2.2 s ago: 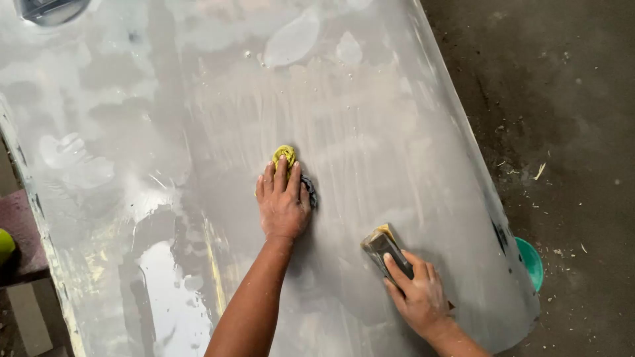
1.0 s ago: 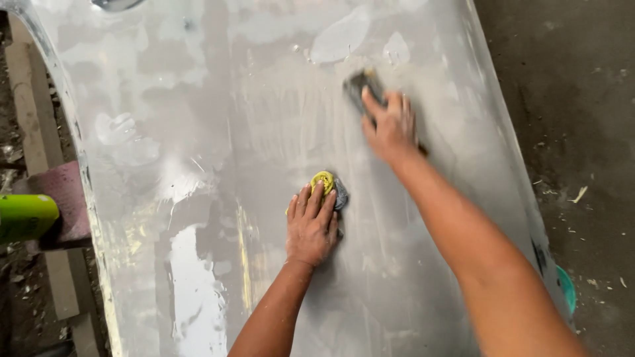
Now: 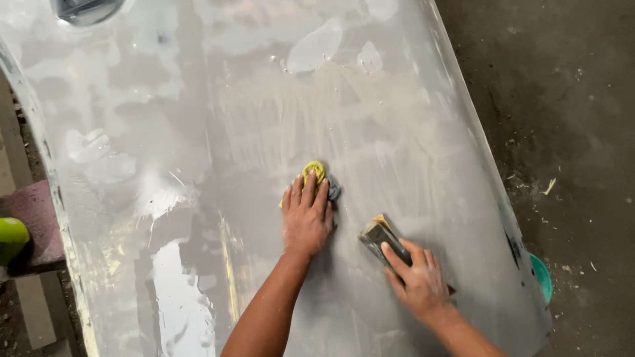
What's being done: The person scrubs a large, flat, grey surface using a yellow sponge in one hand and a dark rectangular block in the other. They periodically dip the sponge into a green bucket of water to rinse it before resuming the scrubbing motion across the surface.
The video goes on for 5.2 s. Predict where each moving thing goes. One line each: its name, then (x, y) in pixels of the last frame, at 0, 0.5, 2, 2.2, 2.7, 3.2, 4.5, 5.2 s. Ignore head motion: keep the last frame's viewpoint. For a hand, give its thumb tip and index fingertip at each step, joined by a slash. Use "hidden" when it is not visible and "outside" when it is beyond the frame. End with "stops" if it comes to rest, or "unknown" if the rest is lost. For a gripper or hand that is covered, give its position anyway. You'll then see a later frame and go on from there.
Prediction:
yellow and grey cloth sponge: (316, 183) (321, 182) (321, 183) (319, 182) (320, 182) (338, 223) stops
dark rectangular sanding block: (399, 254) (400, 144) (416, 186) (415, 271) (380, 166) (428, 149) (450, 263) (466, 281)
left hand: (328, 205)/(323, 181) (332, 205)/(329, 180) (331, 203)/(329, 179) (330, 203)/(327, 179) (331, 201)/(328, 177) (347, 244)/(345, 218) stops
right hand: (386, 269)/(382, 242) (389, 158)/(385, 129) (402, 196)/(402, 168) (402, 288)/(402, 261) (369, 178)/(365, 151) (408, 157)/(414, 131) (433, 272)/(436, 246) (446, 290)/(453, 265)

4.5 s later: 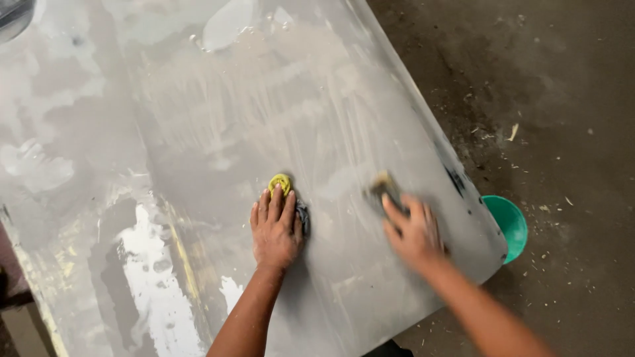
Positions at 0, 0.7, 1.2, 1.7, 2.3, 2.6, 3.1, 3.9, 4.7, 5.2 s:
yellow and grey cloth sponge: (285, 198) (282, 196) (284, 197) (284, 197) (283, 200) (283, 200) (280, 196) (264, 195) (264, 193) (265, 166)
dark rectangular sanding block: (401, 212) (419, 227) (418, 232) (380, 132) (353, 130) (349, 207) (311, 126) (320, 106) (317, 135) (315, 150)
left hand: (297, 216)/(291, 191) (294, 214)/(288, 190) (296, 213)/(291, 189) (296, 213)/(290, 189) (295, 217)/(289, 192) (295, 217)/(289, 194) (294, 215)/(287, 193) (281, 211)/(271, 192) (282, 212)/(272, 188) (279, 186)/(271, 165)
right hand: (387, 225)/(383, 199) (404, 240)/(404, 213) (403, 247)/(402, 220) (360, 139)/(361, 112) (338, 149)/(335, 123) (340, 213)/(325, 192) (300, 139)/(292, 112) (307, 118)/(303, 90) (308, 149)/(296, 123) (302, 162)/(298, 135)

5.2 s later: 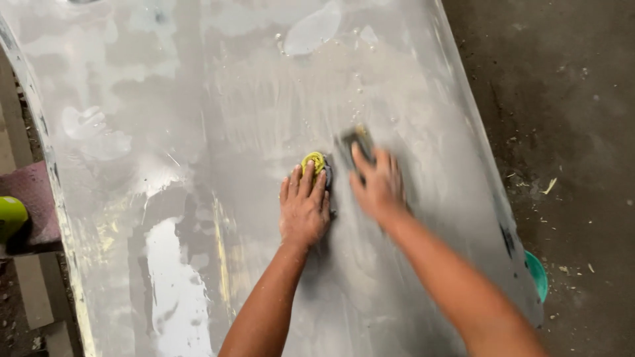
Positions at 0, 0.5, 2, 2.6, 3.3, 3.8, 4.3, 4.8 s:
yellow and grey cloth sponge: (316, 172) (313, 171) (310, 172) (312, 175) (311, 177) (312, 175) (311, 173) (267, 133)
dark rectangular sanding block: (368, 167) (379, 259) (414, 250) (413, 205) (399, 178) (369, 108) (387, 209) (400, 232)
left hand: (325, 194)/(321, 172) (325, 193)/(320, 169) (319, 194)/(316, 171) (319, 199)/(317, 175) (320, 200)/(317, 176) (321, 198)/(318, 175) (320, 197)/(316, 174) (284, 146)/(270, 123)
right hand: (352, 176)/(354, 148) (366, 275)/(364, 246) (401, 265)/(400, 236) (400, 219)/(399, 190) (386, 194)/(380, 165) (354, 123)/(352, 93) (377, 220)/(365, 198) (384, 244)/(388, 215)

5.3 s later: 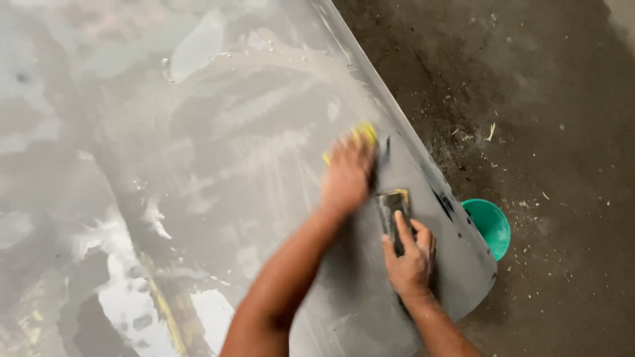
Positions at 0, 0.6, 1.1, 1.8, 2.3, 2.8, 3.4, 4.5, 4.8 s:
yellow and grey cloth sponge: (359, 147) (221, 160) (398, 212) (467, 196) (416, 178) (418, 183) (421, 188) (420, 186) (433, 181)
dark rectangular sanding block: (401, 235) (413, 235) (434, 231) (476, 239) (422, 201) (409, 217) (419, 212) (423, 208) (411, 218)
left hand: (360, 170)/(368, 141) (256, 164)/(235, 147) (405, 229)/(409, 206) (466, 193)/(460, 190) (422, 174)/(413, 169) (408, 198)/(403, 195) (420, 188)/(416, 191) (421, 185)/(416, 189) (413, 193)/(409, 196)
right hand: (385, 241)/(397, 214) (408, 221)/(423, 203) (438, 216)/(439, 200) (479, 219)/(469, 225) (427, 187)/(421, 190) (420, 200)/(421, 203) (423, 197)/(417, 198) (426, 192)/(418, 193) (422, 203)/(418, 209)

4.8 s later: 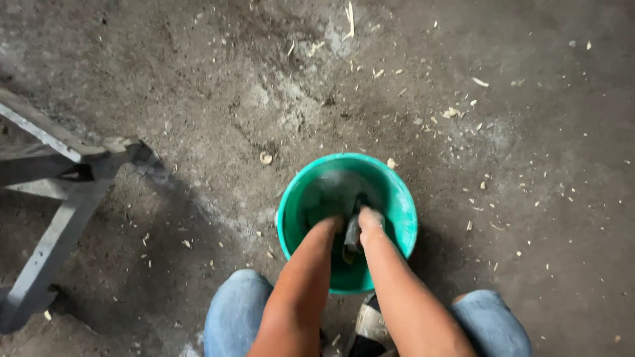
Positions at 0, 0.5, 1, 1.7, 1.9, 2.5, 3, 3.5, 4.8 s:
yellow and grey cloth sponge: (349, 201) (372, 222) outside outside outside outside outside outside outside
dark rectangular sanding block: (354, 230) (347, 249) (331, 290) outside outside outside outside outside outside
left hand: (341, 200)/(338, 203) (376, 236)/(371, 228) outside outside outside outside outside outside outside
right hand: (361, 203)/(361, 208) (372, 223)/(366, 213) (315, 227)/(302, 204) outside/(210, 329) outside outside outside outside outside

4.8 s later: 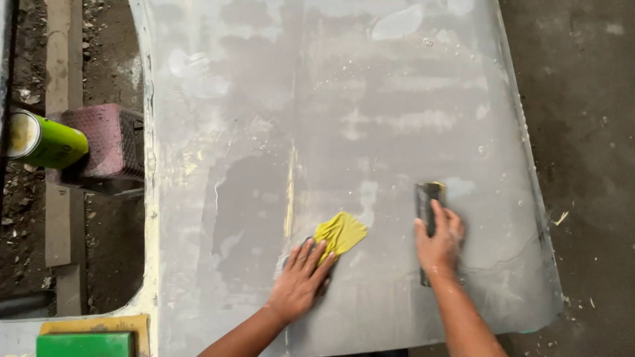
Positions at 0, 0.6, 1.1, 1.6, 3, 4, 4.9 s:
yellow and grey cloth sponge: (335, 241) (314, 115) (314, 258) (453, 252) (291, 224) (344, 180) (344, 179)
dark rectangular sanding block: (432, 231) (397, 212) (405, 233) (489, 266) (389, 287) (419, 260) (490, 196)
left hand: (326, 279)/(332, 252) (326, 141)/(322, 116) (318, 294)/(316, 263) (464, 286)/(466, 257) (300, 249)/(289, 228) (341, 201)/(341, 177) (347, 190)/(343, 168)
right hand: (418, 224)/(436, 202) (382, 209)/(394, 186) (391, 229)/(404, 207) (473, 257)/(493, 238) (375, 300)/(381, 273) (403, 268)/(408, 243) (469, 197)/(484, 175)

